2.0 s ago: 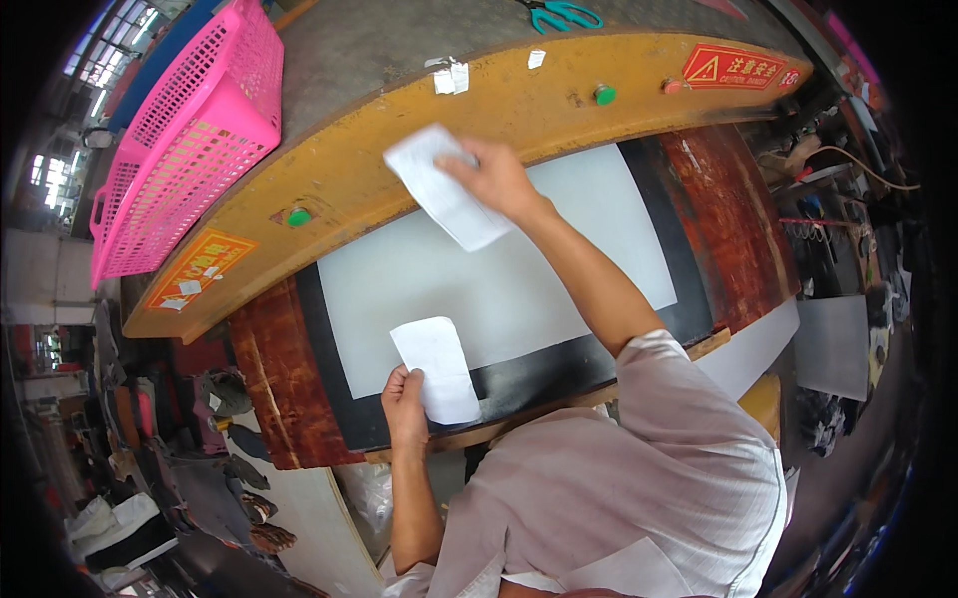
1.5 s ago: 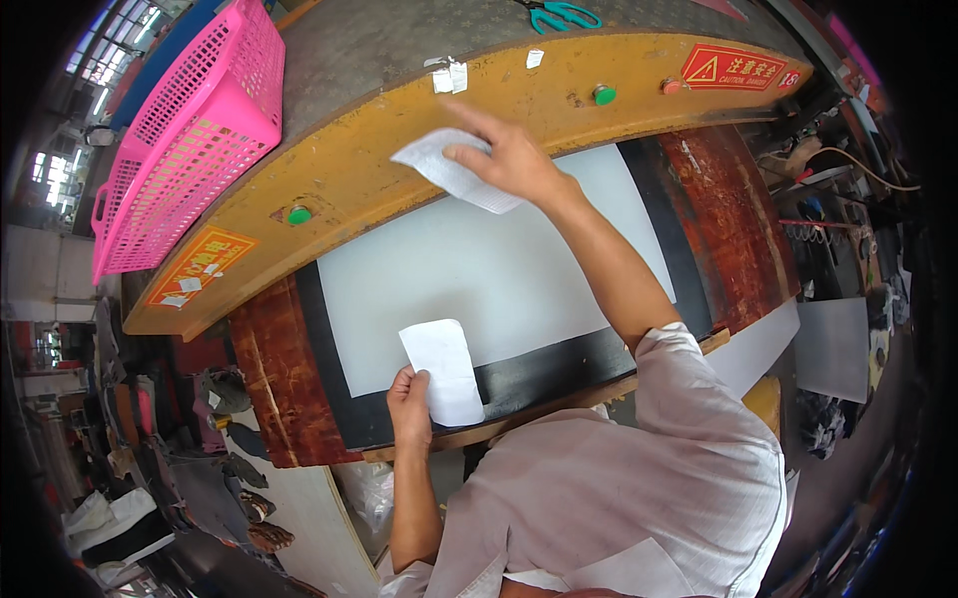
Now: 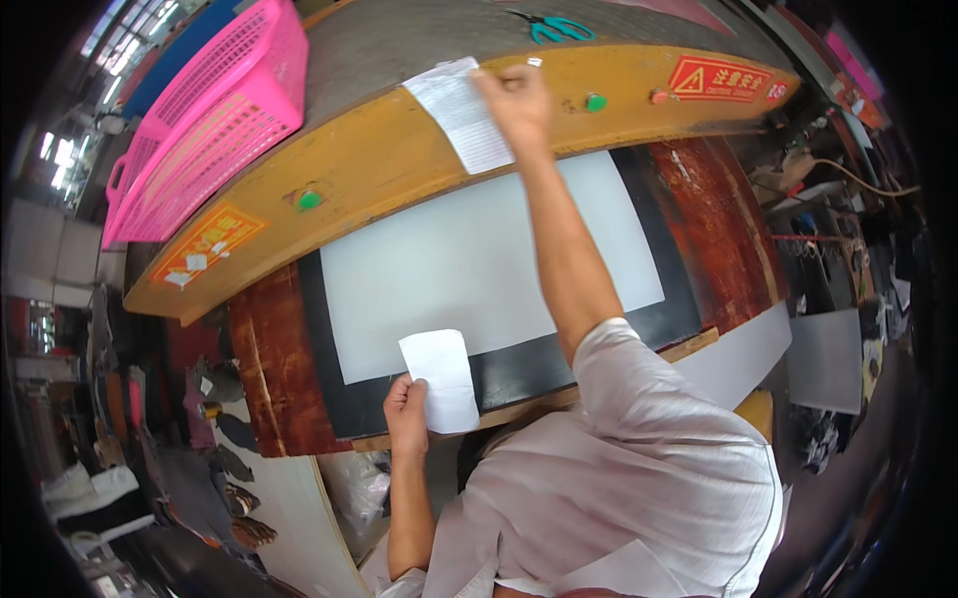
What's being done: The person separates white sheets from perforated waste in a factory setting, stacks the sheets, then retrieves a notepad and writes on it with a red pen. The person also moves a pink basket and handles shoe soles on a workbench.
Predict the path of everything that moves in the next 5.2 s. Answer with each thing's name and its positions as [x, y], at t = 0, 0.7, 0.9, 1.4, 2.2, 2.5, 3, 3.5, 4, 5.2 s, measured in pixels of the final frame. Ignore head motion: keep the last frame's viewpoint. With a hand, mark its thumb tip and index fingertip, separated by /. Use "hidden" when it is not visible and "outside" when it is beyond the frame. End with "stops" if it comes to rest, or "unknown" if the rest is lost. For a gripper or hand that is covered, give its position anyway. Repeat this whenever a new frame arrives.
white printed paper slip: [463, 117] [438, 178] stops
white paper slip with handwritten table: [442, 381] [340, 507] [331, 565] [337, 548] [368, 496] [392, 463] [396, 449] [374, 481] [363, 503] [401, 472]
left hand: [420, 382]/[426, 375] [334, 502]/[346, 494] [325, 553]/[339, 559] [331, 556]/[342, 537] [370, 507]/[376, 488] [391, 477]/[398, 457] [401, 472]/[406, 448] [377, 497]/[383, 477] [360, 511]/[370, 494] [395, 472]/[406, 459]
right hand: [475, 82]/[502, 82] [364, 470]/[362, 456] [324, 536]/[317, 508] [319, 539]/[310, 526] [348, 477]/[339, 465] [375, 438]/[367, 424] [381, 407]/[379, 410] [354, 441]/[352, 443] [352, 467]/[352, 468] [395, 442]/[388, 436]

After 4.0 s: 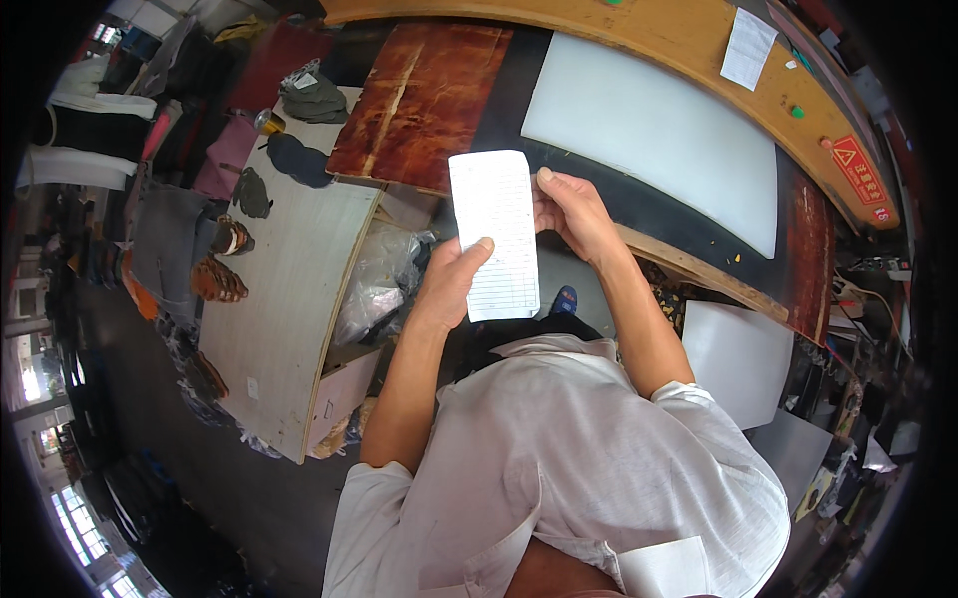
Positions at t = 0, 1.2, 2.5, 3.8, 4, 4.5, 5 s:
white paper slip with handwritten table: [495, 235] [574, 219] [641, 148] stops
left hand: [488, 240]/[501, 234] [567, 215]/[573, 216] [640, 141]/[643, 150] [642, 133]/[646, 140] stops
right hand: [539, 174]/[517, 186] [606, 178]/[589, 174] [642, 224]/[639, 223] stops

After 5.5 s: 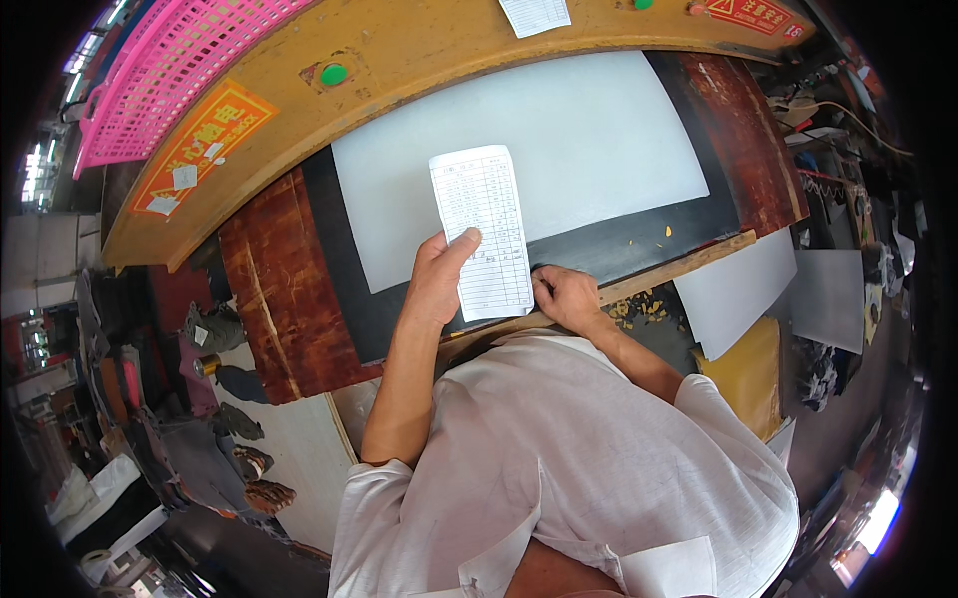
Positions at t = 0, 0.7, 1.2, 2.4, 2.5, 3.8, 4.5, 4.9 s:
white paper slip with handwritten table: [482, 232] [493, 233] [511, 235] [603, 218] [603, 219] [601, 205] [594, 217] [595, 233]
left hand: [473, 231]/[488, 225] [485, 232]/[498, 224] [504, 233]/[516, 227] [607, 229]/[605, 227] [608, 230]/[605, 228] [830, 418]/[858, 399] [765, 370]/[745, 366] [598, 234]/[590, 236]
right hand: [538, 282]/[539, 283] [539, 283]/[538, 284] [547, 259]/[541, 265] [625, 195]/[614, 203] [625, 195]/[614, 204] [630, 192]/[613, 199] [626, 202]/[604, 205] [624, 207]/[601, 208]

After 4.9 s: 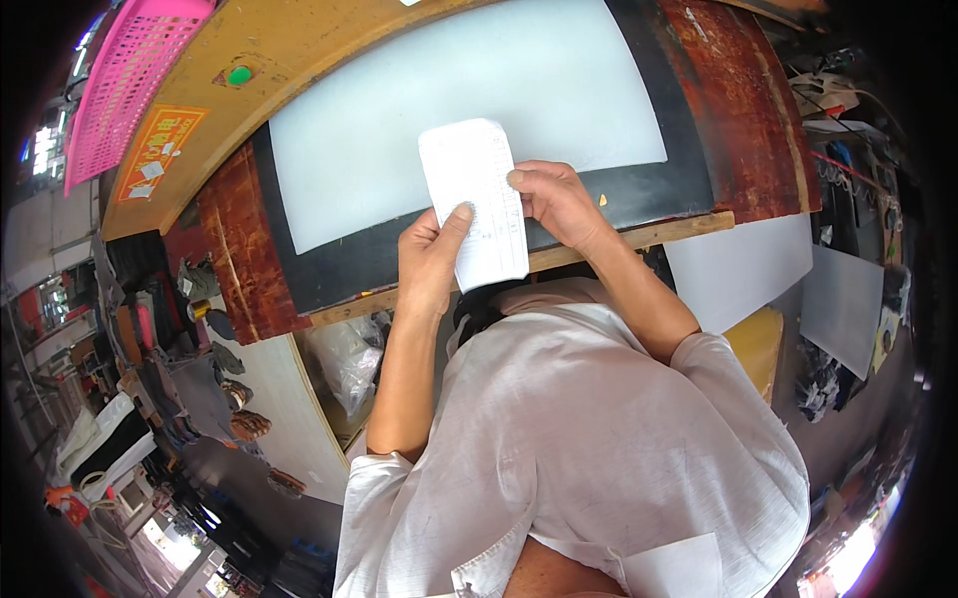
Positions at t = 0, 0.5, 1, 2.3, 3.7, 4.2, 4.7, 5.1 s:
white paper slip with handwritten table: [474, 203] [471, 206] [461, 206] [407, 169] [413, 166] [412, 169] stops
left hand: [465, 207]/[473, 206] [459, 204]/[472, 206] [449, 201]/[462, 205] [396, 167]/[409, 171] [394, 163]/[413, 165] [380, 163]/[408, 165] [380, 165]/[403, 162] [375, 165]/[397, 161]
right hand: [514, 174]/[493, 174] [512, 203]/[494, 194] [532, 182]/[520, 182] [544, 213]/[550, 213] stops

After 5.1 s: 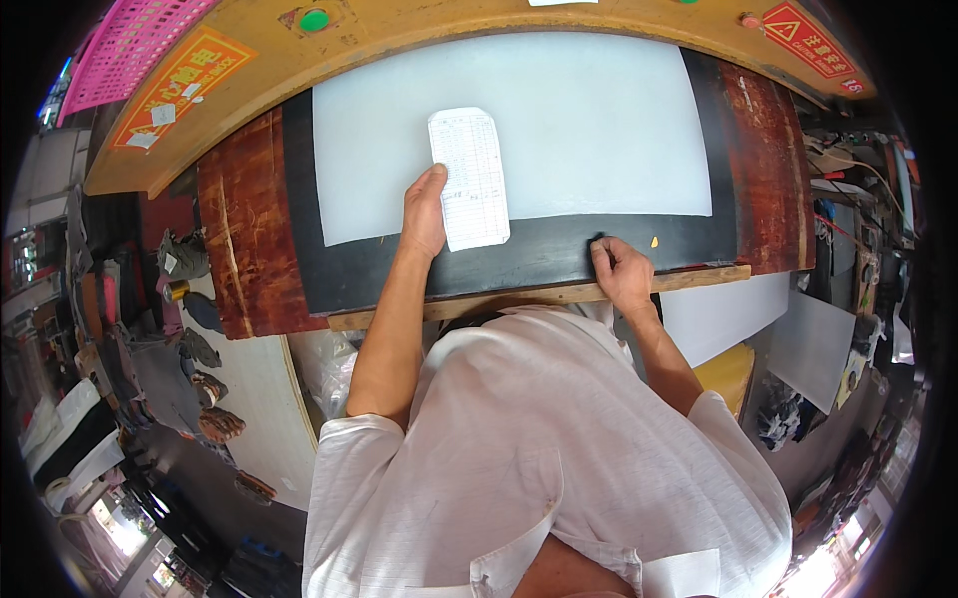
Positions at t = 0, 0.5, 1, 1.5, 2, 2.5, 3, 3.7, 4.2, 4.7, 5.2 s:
white paper slip with handwritten table: [470, 179] [469, 179] [469, 178] [467, 177] [469, 178] [560, 174] [697, 263] [735, 383] [766, 427] [793, 437] [823, 405]
right hand: [597, 246]/[600, 247] [598, 245]/[601, 247] [598, 245]/[601, 247] [598, 244]/[601, 247] [598, 244]/[600, 246] [593, 247]/[596, 251] [701, 299]/[686, 286] [734, 418]/[740, 414] [751, 452]/[755, 449] [776, 462]/[776, 456] [800, 428]/[798, 423]

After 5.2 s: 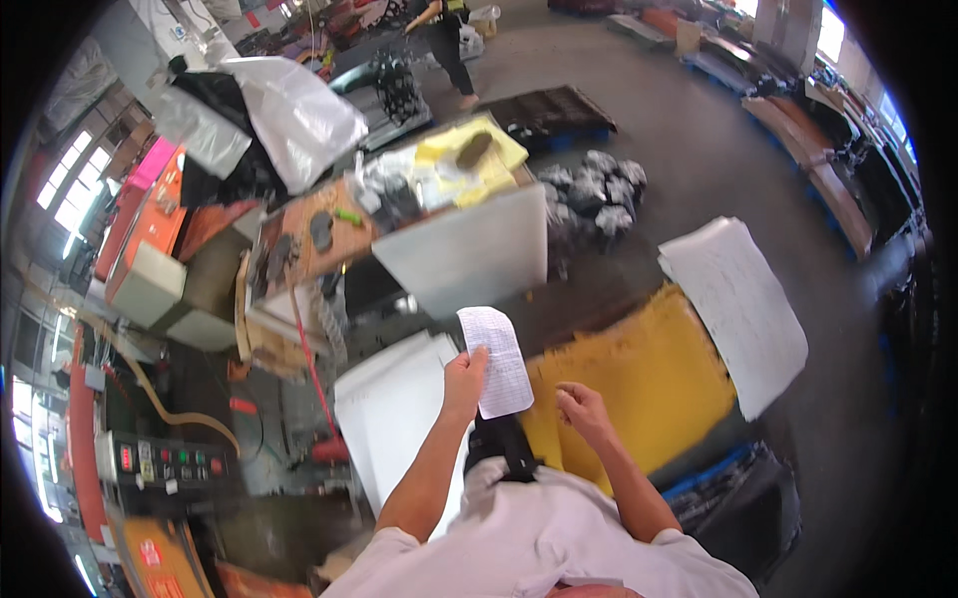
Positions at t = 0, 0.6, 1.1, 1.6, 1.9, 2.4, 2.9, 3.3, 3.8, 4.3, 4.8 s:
white paper slip with handwritten table: [497, 362] [417, 158] [416, 130] [425, 104] [417, 105] [390, 122] [385, 132] stops
left hand: [483, 347]/[496, 356] [408, 153]/[415, 165] [407, 121]/[412, 137] [416, 97]/[423, 111] [409, 98]/[415, 113] [377, 114]/[389, 127] [371, 122]/[378, 132] [375, 122]/[381, 131] [376, 122]/[385, 131] [377, 121]/[384, 133] [370, 127]/[377, 136]
right hand: [560, 395]/[556, 387] [431, 176]/[437, 167] [440, 136]/[443, 132] [455, 105]/[446, 107] [445, 103]/[439, 111] [408, 121]/[405, 127] [401, 130]/[399, 136] [406, 130]/[404, 138] [408, 130]/[406, 137] [408, 131]/[407, 139] [414, 129]/[415, 137]

